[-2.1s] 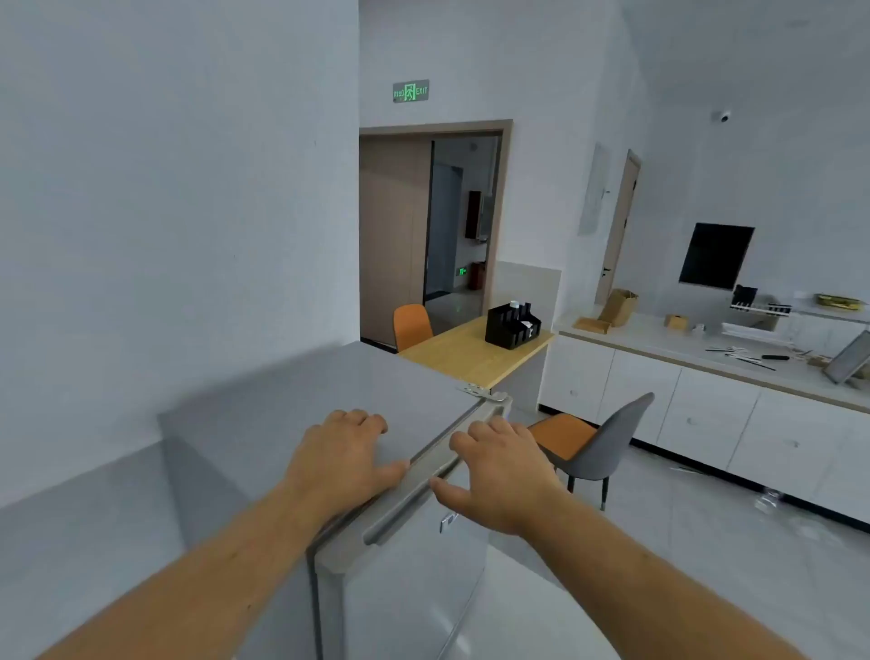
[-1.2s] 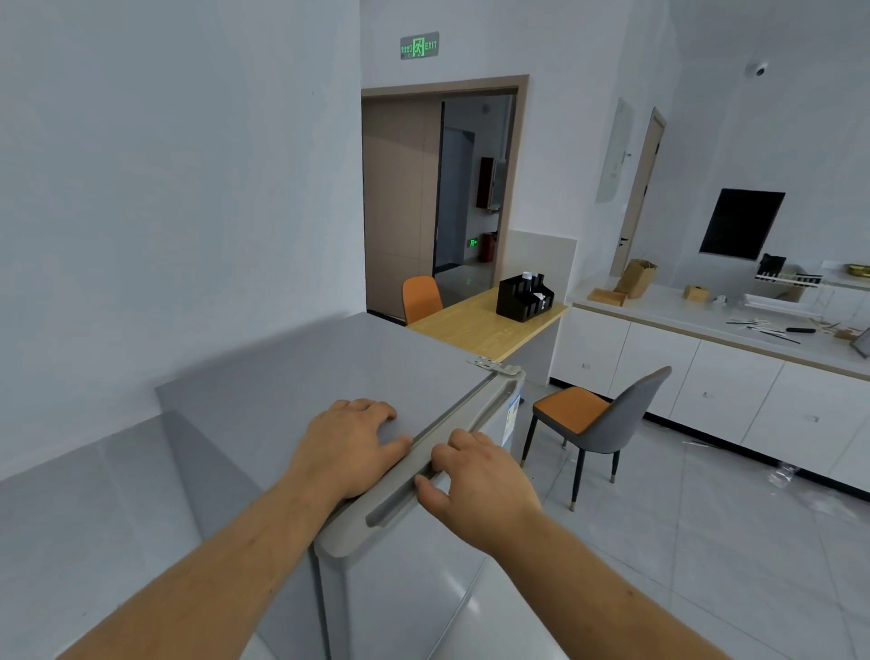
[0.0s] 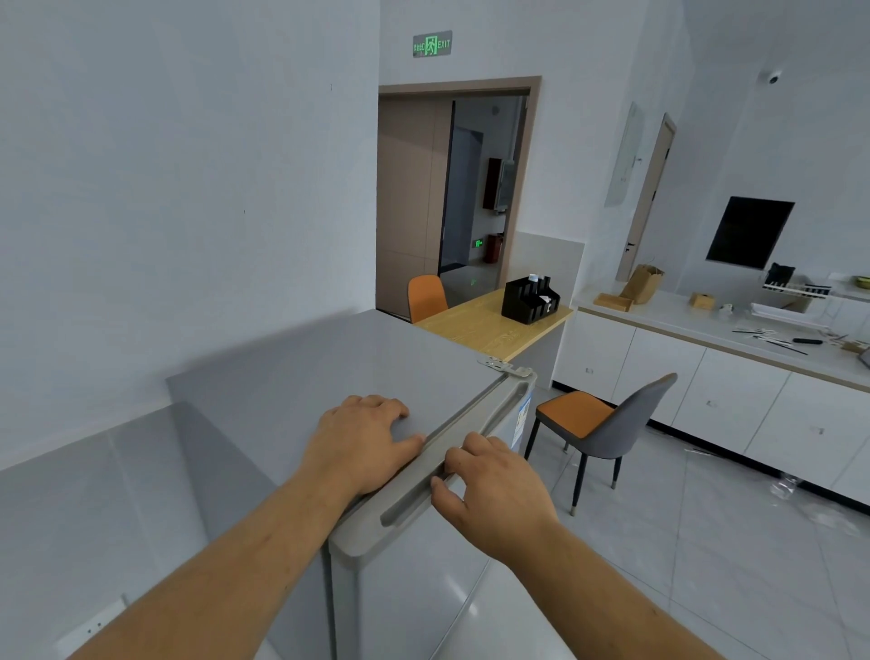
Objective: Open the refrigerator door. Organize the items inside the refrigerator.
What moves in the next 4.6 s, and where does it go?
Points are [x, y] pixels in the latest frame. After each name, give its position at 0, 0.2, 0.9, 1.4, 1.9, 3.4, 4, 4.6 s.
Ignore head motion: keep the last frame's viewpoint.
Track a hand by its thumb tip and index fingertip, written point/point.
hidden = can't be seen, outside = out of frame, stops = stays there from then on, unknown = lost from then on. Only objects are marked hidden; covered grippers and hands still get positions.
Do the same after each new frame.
gray refrigerator door: [427, 561] [437, 571] [471, 592] [534, 582] [581, 574] [614, 550] [614, 519] [614, 519]
white pouch with yellow label: hidden hidden [394, 559] [394, 559] [394, 559] [394, 559] [394, 559] [412, 544]
left hand: [424, 431]/[403, 408] [424, 432]/[404, 409] [420, 433]/[403, 413] [420, 438]/[410, 420] [415, 435]/[418, 426] [415, 438]/[419, 424] [480, 526]/[478, 503] [443, 577]/[420, 539]
right hand: [432, 473]/[444, 475] [444, 481]/[456, 487] [435, 485]/[457, 468] [559, 532]/[564, 505] [644, 527]/[638, 489] [708, 503]/[705, 463] [671, 531]/[657, 490] [465, 560]/[469, 549]

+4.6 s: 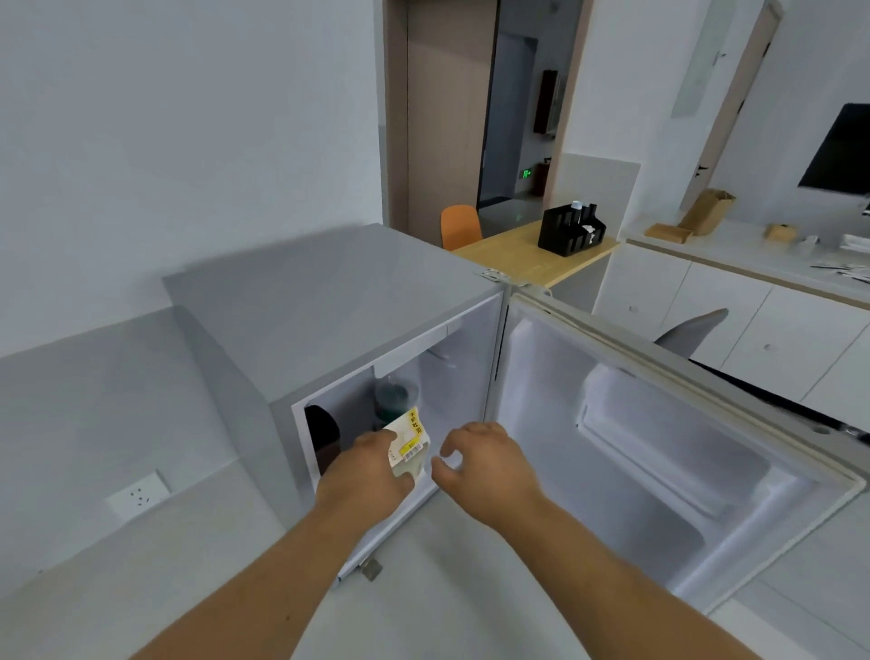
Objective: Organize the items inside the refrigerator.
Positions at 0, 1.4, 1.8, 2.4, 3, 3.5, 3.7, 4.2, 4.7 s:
white pouch with yellow label: [405, 449] [433, 457] [437, 413] [422, 389] stops
clear plastic dome lid: [394, 392] [394, 392] [394, 392] [394, 392] [394, 392] [395, 393] [398, 405] [401, 454] [398, 446]
left hand: [413, 471]/[397, 438] [435, 465]/[414, 448] [458, 441]/[432, 420] [444, 412]/[425, 403] [394, 408]/[387, 404] [385, 399]/[383, 390] [392, 412]/[388, 407] [397, 467]/[390, 464] [402, 469]/[376, 450]
right hand: [430, 455]/[439, 448] [429, 427]/[435, 440] [442, 398]/[444, 400] [439, 383]/[433, 383] [437, 386]/[433, 384] [420, 393]/[414, 385] [425, 407]/[418, 399] [430, 453]/[421, 449] [421, 457]/[422, 443]

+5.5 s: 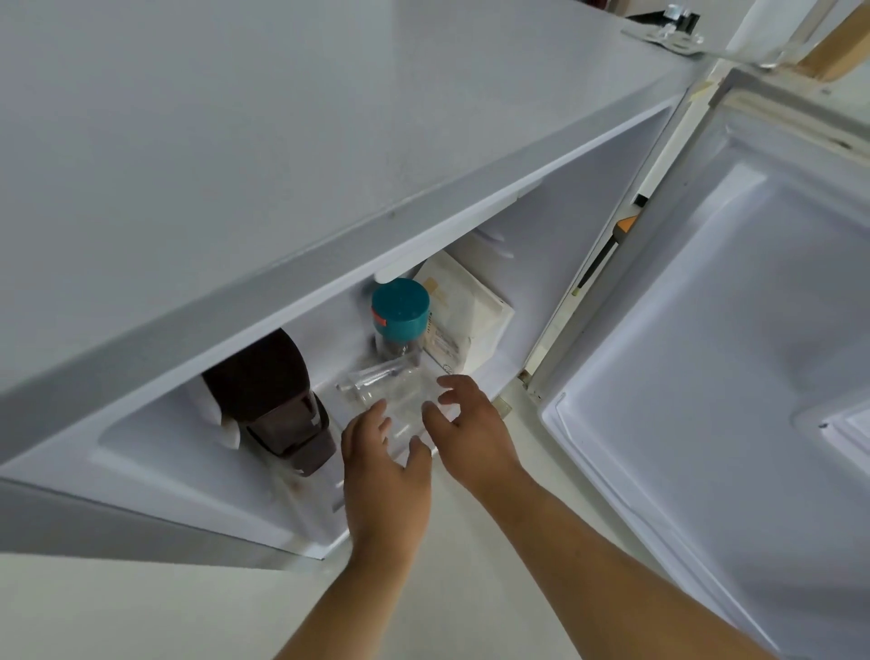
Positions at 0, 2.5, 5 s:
clear plastic dome lid: [385, 385] hidden [441, 363]
container with dark brown lid: [265, 391] [292, 381] [378, 365]
container with dark brown lid: [307, 448] [307, 448] [272, 423]
left hand: [412, 438]/[387, 401] [333, 434]/[333, 406] unknown
right hand: [428, 399]/[439, 376] [274, 386]/[290, 314] [262, 440]/[266, 374]

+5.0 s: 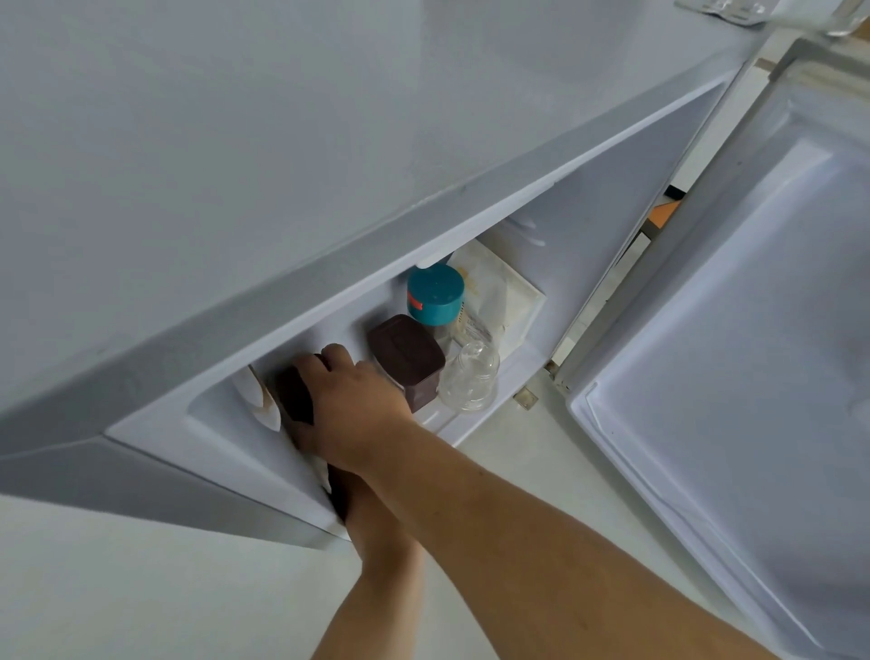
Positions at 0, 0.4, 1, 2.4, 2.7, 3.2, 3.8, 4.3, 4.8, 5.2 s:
clear plastic dome lid: [468, 386] [468, 386] [468, 386] [524, 391] [533, 408] [601, 515] outside outside outside outside
clear plastic dome lid: [470, 354] [470, 354] [470, 354] [574, 441] [584, 449] [638, 501] outside outside outside outside
container with dark brown lid: [306, 408] [340, 392] [363, 392] [367, 401] stops
right hand: [297, 424]/[300, 360] [323, 410]/[325, 384] [398, 390]/[396, 352] [563, 459]/[577, 405] [570, 466]/[587, 410] [620, 512]/[638, 448] outside/[742, 572] outside outside outside/[418, 618]

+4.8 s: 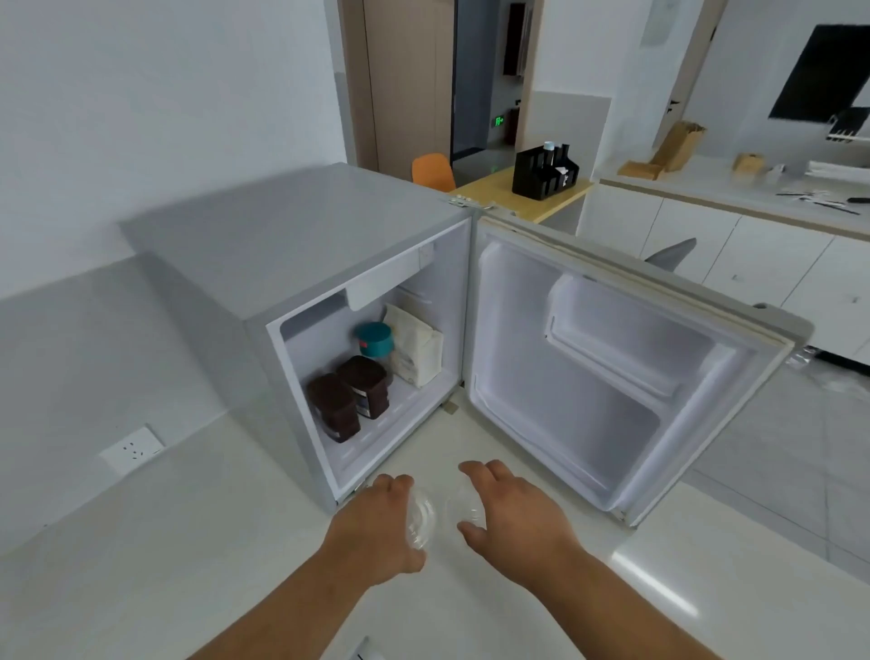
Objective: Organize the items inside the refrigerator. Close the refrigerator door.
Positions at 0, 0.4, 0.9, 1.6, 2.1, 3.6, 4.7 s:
clear plastic dome lid: [417, 518] [311, 533] [245, 523] [237, 510] [238, 512] [215, 507] hidden
clear plastic dome lid: [468, 506] [370, 514] [287, 521] [255, 524] [256, 526] hidden hidden
left hand: [428, 555]/[410, 478] [328, 575]/[319, 508] [257, 561]/[255, 506] [243, 539]/[251, 485] [241, 542]/[250, 489] [312, 497]/[312, 489] [451, 339]/[438, 308]
right hand: [459, 515]/[462, 458] [364, 528]/[369, 476] [291, 537]/[295, 495] [262, 543]/[263, 505] [262, 545]/[264, 509] [342, 505]/[358, 495] [472, 328]/[488, 303]

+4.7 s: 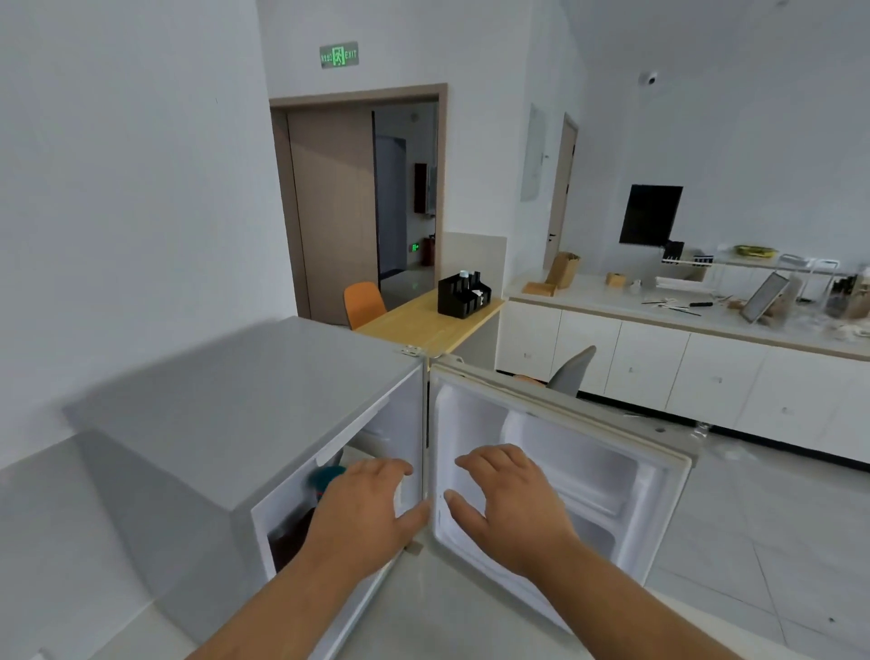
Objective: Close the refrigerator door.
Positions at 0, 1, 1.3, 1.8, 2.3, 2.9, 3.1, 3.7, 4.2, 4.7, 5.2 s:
gray refrigerator door: [551, 483] [551, 483] [551, 483] [539, 497] [534, 505] [502, 517] [477, 515] [423, 517] [402, 517] [385, 518] [368, 530]
left hand: [432, 499]/[411, 465] [422, 373]/[398, 337] [396, 399]/[381, 364] [371, 400]/[365, 382] [372, 398]/[367, 381] [373, 397]/[366, 378] [375, 396]/[366, 378] [376, 394]/[364, 383] [365, 386]/[363, 382] [362, 389]/[366, 383] [366, 389]/[369, 385]
right hand: [450, 488]/[456, 456] [479, 364]/[493, 317] [505, 388]/[518, 351] [536, 407]/[534, 387] [528, 412]/[523, 406] [492, 424]/[491, 426] [473, 423]/[482, 436] [413, 424]/[418, 437] [387, 421]/[397, 437] [368, 423]/[378, 436] [350, 418]/[359, 427]

